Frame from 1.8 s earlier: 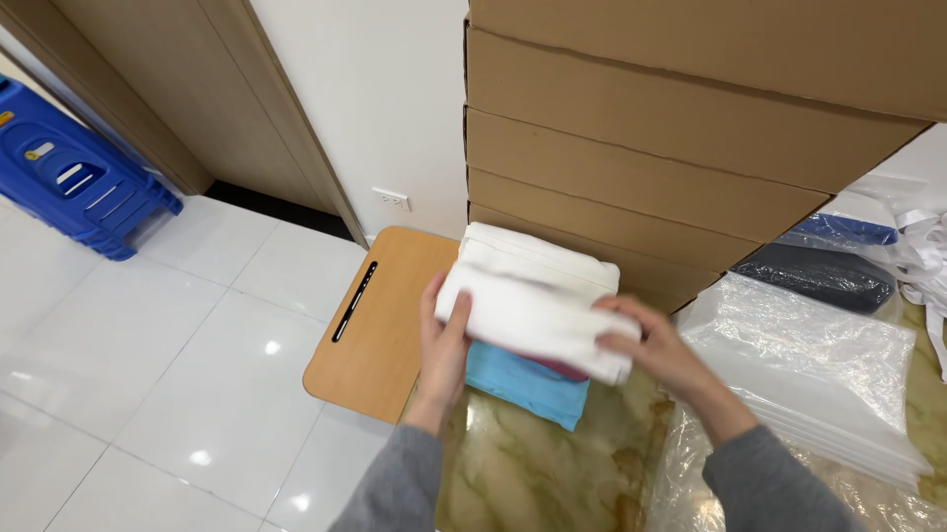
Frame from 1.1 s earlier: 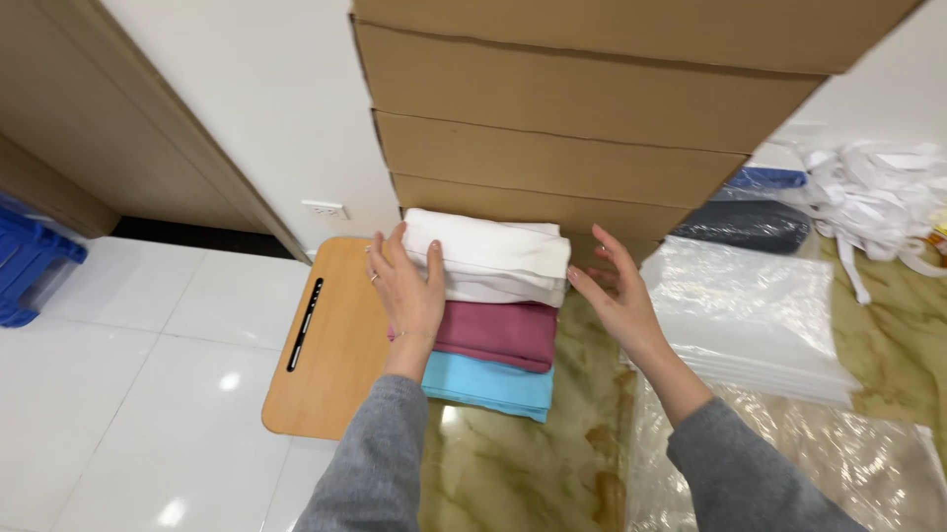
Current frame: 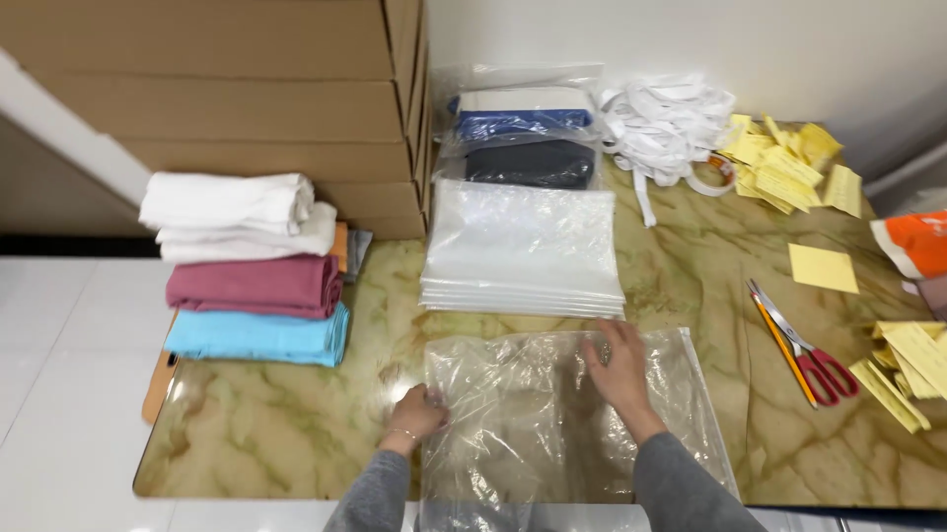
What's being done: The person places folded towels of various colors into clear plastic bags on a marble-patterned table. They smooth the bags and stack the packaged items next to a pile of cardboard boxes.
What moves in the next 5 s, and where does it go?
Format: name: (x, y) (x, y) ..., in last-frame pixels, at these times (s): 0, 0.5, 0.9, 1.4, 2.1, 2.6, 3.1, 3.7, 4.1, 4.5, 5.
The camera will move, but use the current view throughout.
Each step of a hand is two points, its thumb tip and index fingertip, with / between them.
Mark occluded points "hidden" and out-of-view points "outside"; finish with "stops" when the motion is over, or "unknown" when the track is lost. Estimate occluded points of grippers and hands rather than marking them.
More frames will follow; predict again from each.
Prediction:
clear plastic zip bag: (570, 432) (569, 443) (576, 432) (586, 430) (500, 473) (486, 447) (497, 414) (521, 427) (527, 441) (544, 455) (564, 491)
left hand: (443, 418)/(435, 401) (425, 342)/(423, 343) (409, 333)/(407, 338) (385, 449)/(390, 473) outside outside (371, 495)/(372, 494) (359, 491)/(375, 506) outside/(341, 523) outside/(721, 527) (644, 377)/(645, 381)
right hand: (585, 340)/(595, 319) (654, 331)/(666, 339) (694, 302)/(688, 315) (565, 305)/(561, 291) (432, 344)/(442, 328) (409, 318)/(419, 316) (581, 341)/(582, 327) outside outside/(702, 531) outside outside

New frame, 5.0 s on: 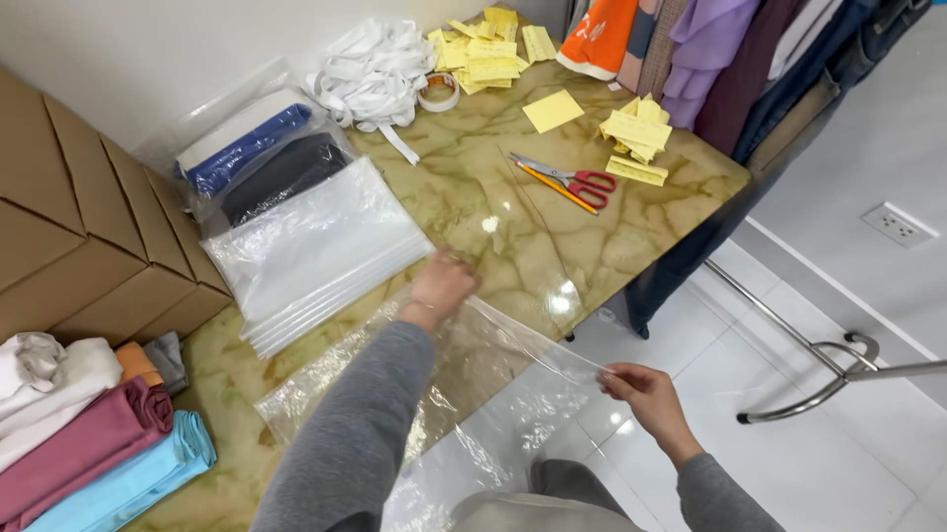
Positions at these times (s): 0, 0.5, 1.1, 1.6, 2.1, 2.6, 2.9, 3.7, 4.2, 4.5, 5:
clear plastic zip bag: (436, 414) (430, 361) (430, 355) (412, 330) (429, 324) (451, 341) (436, 343) (517, 318) (460, 368) (414, 385) (421, 381)
left hand: (468, 282)/(473, 285) (464, 221)/(470, 221) (447, 215)/(451, 218) (395, 176)/(399, 177) (402, 173)/(379, 178) (410, 497)/(415, 507) (413, 475)/(412, 469) (422, 334)/(411, 351) (367, 432)/(365, 453) (346, 472)/(354, 493) (355, 474)/(314, 464)
right hand: (602, 378)/(602, 370) (497, 245)/(498, 213) (463, 215)/(457, 216) (518, 281)/(519, 285) (585, 315)/(586, 322) (553, 339)/(546, 310) (477, 457)/(430, 426) (601, 322)/(596, 322) (544, 332)/(550, 331) (485, 318)/(494, 318) (491, 320)/(501, 320)

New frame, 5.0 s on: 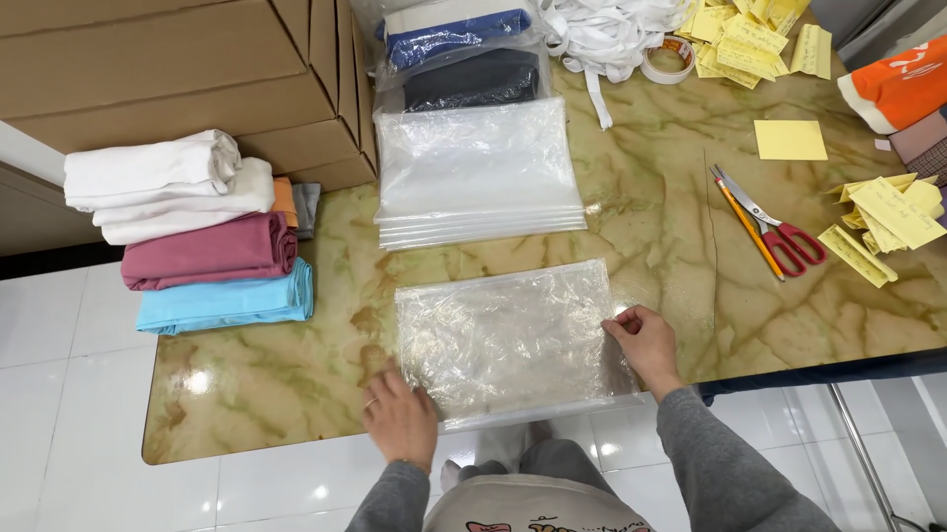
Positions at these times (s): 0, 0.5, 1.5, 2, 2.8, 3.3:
left hand: (417, 390)/(389, 363) (490, 389)/(466, 351) (500, 395)/(479, 353) (506, 422)/(529, 384) (434, 438)/(447, 392) (424, 349)/(410, 357)
right hand: (604, 324)/(615, 329) (604, 321)/(617, 329) (616, 326)/(623, 327) (618, 332)/(627, 318) (606, 416)/(591, 383) (594, 326)/(620, 333)

